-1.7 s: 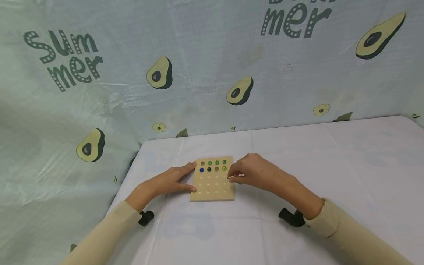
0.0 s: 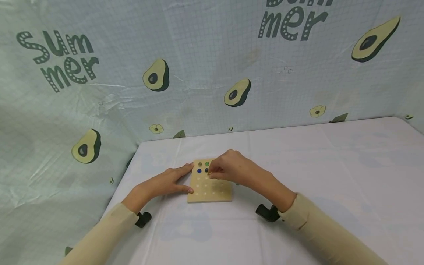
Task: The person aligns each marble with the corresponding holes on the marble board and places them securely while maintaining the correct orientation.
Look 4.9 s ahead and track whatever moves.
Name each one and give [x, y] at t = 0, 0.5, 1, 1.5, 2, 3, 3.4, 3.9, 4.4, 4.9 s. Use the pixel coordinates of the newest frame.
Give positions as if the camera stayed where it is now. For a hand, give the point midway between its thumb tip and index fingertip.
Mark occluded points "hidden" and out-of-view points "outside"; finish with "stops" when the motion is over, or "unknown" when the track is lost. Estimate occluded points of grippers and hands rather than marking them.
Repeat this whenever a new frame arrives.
amber glass marble: [209, 174] [205, 175] [201, 174] [199, 176] stops
right hand: [208, 177] [204, 177] [199, 177] [197, 178] [196, 179] [206, 180] [228, 181] [236, 187] [236, 184] [235, 179]

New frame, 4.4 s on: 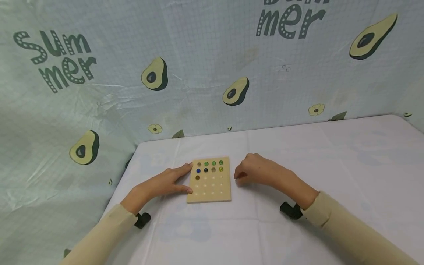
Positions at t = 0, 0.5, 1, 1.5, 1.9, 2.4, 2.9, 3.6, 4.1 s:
pale green glass marble: [236, 180] [235, 175] [229, 175] [219, 175] [213, 174] [209, 174] [206, 174] [205, 176] hidden
right hand: [235, 183] [233, 178] [227, 178] [218, 178] [212, 177] [207, 178] [204, 177] [203, 178] unknown

